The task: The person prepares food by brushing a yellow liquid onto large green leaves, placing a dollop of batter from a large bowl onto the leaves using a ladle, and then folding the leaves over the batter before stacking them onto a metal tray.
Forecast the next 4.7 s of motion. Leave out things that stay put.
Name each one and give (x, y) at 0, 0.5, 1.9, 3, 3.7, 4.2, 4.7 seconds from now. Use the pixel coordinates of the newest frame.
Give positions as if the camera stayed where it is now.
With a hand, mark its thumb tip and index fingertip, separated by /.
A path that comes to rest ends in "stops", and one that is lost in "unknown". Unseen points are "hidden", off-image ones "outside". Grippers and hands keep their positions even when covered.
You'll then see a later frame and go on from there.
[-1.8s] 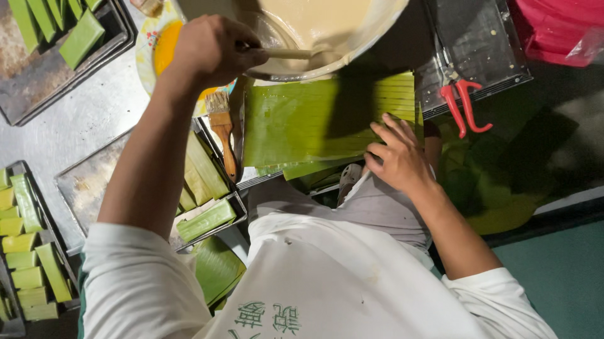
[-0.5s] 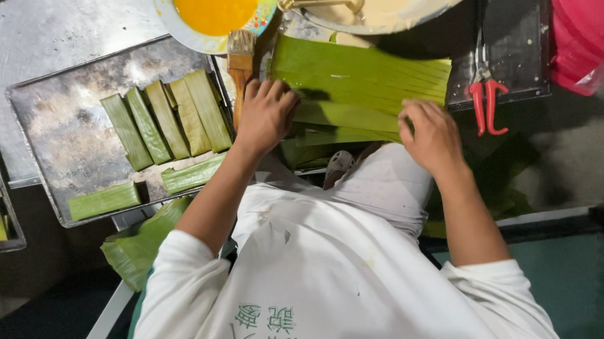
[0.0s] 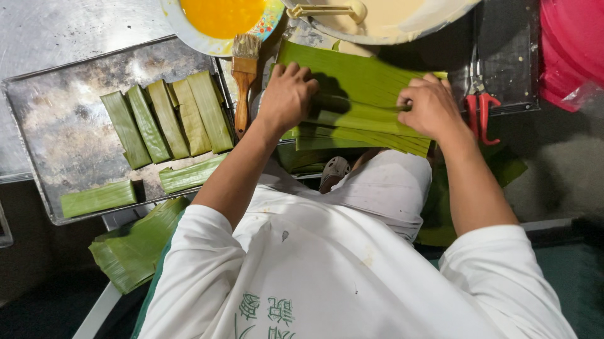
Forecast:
wooden-handled pastry brush: (243, 80) (243, 80) (243, 80) (243, 80) (243, 80) (243, 80) (207, 45)
green banana leaf wrapper: (354, 111) (331, 114) (346, 139) (365, 179) (87, 109) (95, 122) (95, 122)
left hand: (309, 101)/(308, 92) (378, 153)/(371, 104) (327, 133)/(321, 112) (358, 181)/(368, 160) (80, 109)/(60, 105) (186, 93)/(160, 77) (223, 64)/(218, 54)
right hand: (402, 119)/(402, 108) (392, 134)/(397, 115) (370, 155)/(371, 149) (388, 182)/(390, 170) (362, 156)/(365, 134) (369, 140)/(370, 128) (379, 130)/(382, 126)

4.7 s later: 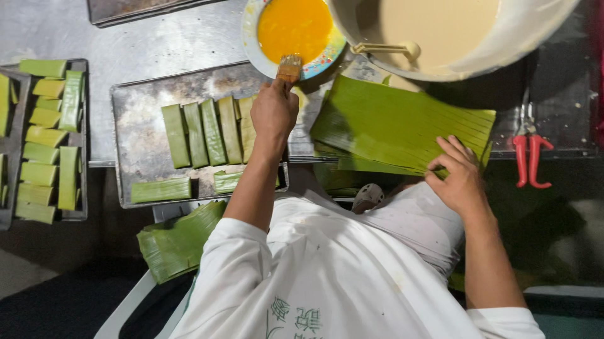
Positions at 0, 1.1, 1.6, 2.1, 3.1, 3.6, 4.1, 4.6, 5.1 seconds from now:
cream plastic ladle: (387, 49) (387, 49) (377, 28) (388, 67) (401, 45) stops
wooden-handled pastry brush: (286, 80) (300, 95) (301, 101) stops
green banana leaf wrapper: (401, 124) (401, 124) (401, 124) (401, 124) (405, 132) (415, 141) (399, 142) (404, 140) (418, 139)
left hand: (293, 95)/(291, 87) (298, 104)/(293, 95) (370, 14)/(366, 11) (353, 66)/(349, 57) (336, 152)/(345, 141) (378, 121)/(383, 105) (458, 194)/(458, 139) (376, 125)/(370, 112) (411, 121)/(389, 112)
right hand: (430, 171)/(434, 168) (435, 170)/(439, 167) (435, 177)/(438, 172) (438, 172)/(441, 167) (455, 171)/(458, 165) (469, 150)/(472, 142) (465, 167)/(487, 154) (444, 159)/(443, 147) (448, 158)/(446, 146)

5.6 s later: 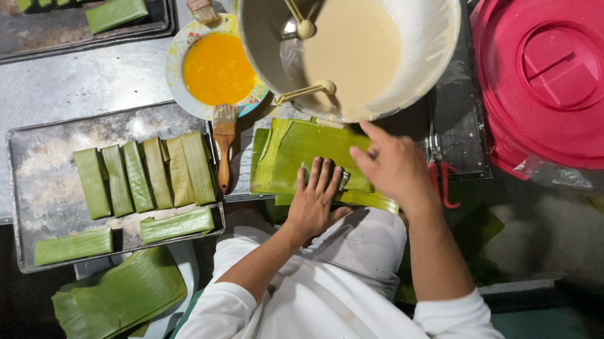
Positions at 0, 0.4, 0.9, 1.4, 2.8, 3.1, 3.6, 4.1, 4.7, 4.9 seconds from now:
cream plastic ladle: (305, 91) (305, 91) (305, 91) (305, 91) (305, 91) (305, 91) (305, 91) (337, 80) (349, 95) (343, 119)
wooden-handled pastry brush: (224, 144) (224, 144) (224, 144) (224, 144) (308, 177) (338, 176) (243, 117) (254, 146) stops
green banana leaf wrapper: (326, 177) (343, 178) (290, 172) (72, 185) (86, 191) stops
left hand: (351, 210)/(337, 166) (355, 204)/(340, 161) (272, 184)/(269, 161) (77, 192)/(62, 186) (303, 197)/(301, 173) (325, 192)/(328, 172) (245, 139)/(239, 124) (322, 55)/(321, 59) (330, 88)/(328, 85) (309, 116)/(306, 109)
right hand: (353, 151)/(362, 123) (363, 193)/(357, 178) (359, 175)/(363, 155) (356, 190)/(363, 166) (365, 190)/(371, 185) (366, 193)/(370, 187) (367, 189)/(373, 182) (378, 187)/(383, 180) (378, 199)/(383, 195) (378, 197)/(386, 195)

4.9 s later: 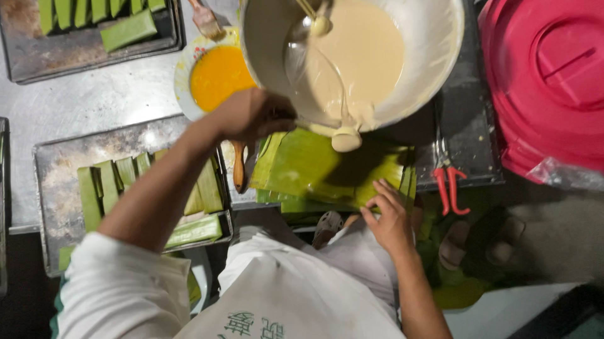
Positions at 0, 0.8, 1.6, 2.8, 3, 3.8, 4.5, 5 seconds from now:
cream plastic ladle: (323, 131) (300, 105) stops
yellow-green banana leaf wrapper: (335, 171) (346, 170) (342, 174) (330, 178) (325, 176) (334, 185) (68, 225) (70, 225)
left hand: (289, 129)/(286, 122) (307, 188)/(310, 162) (297, 160)/(300, 145) (294, 176)/(291, 159) (292, 164)/(287, 159) (303, 203)/(300, 179) (1, 274)/outside (20, 251)/(9, 243)
right hand: (364, 209)/(371, 207) (373, 217)/(376, 214) (379, 182)/(379, 168) (358, 194)/(354, 188) (355, 195)/(351, 189) (356, 194)/(353, 185) (20, 208)/(19, 199) (19, 220)/(18, 214)

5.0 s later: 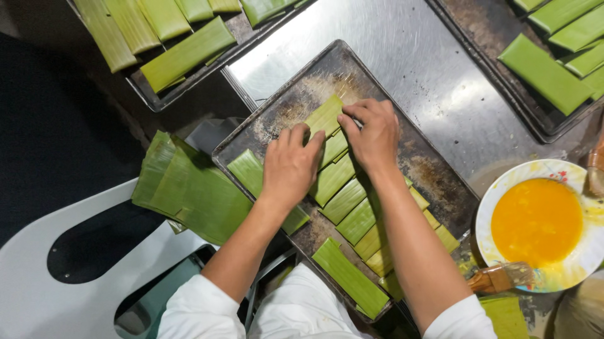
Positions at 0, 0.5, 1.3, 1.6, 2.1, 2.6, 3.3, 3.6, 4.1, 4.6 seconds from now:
wooden-handled pastry brush: (489, 281) (489, 281) (529, 279) (537, 284) outside (549, 312) outside stops
yellow-green banana leaf wrapper: (316, 127) (343, 108) stops
left hand: (316, 151)/(321, 133) (380, 205)/(387, 182) (525, 328)/(550, 312) outside/(563, 326) outside outside/(547, 330) outside outside outside outside
right hand: (340, 117)/(345, 109) outside outside outside outside outside outside outside outside outside

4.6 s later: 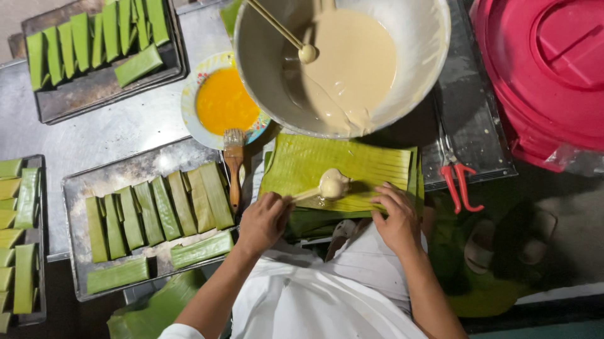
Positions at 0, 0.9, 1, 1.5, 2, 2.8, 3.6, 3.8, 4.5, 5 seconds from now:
cream plastic ladle: (311, 193) (285, 126) (285, 126) (285, 126) (285, 126) (285, 126) (285, 126) (285, 126) hidden hidden
yellowish ribbed banana leaf wrapper: (335, 173) (343, 173) (340, 172) (344, 183) (321, 179) (333, 183) (341, 189) (334, 190) (183, 236) (33, 235)
left hand: (293, 203)/(289, 200) (286, 180)/(291, 168) (284, 168)/(288, 158) (303, 165)/(304, 160) (376, 225)/(370, 174) (302, 166)/(296, 159) (323, 195)/(329, 173) (341, 207)/(328, 175) (194, 231)/(200, 213) (50, 231)/(36, 224)
right hand: (375, 206)/(376, 201) (386, 196)/(388, 189) (386, 186)/(388, 179) (387, 185)/(385, 178) (377, 194)/(383, 179) (369, 196)/(367, 189) (367, 200)/(364, 191) (363, 202)/(358, 192) (270, 217)/(265, 192) (336, 197)/(340, 184)

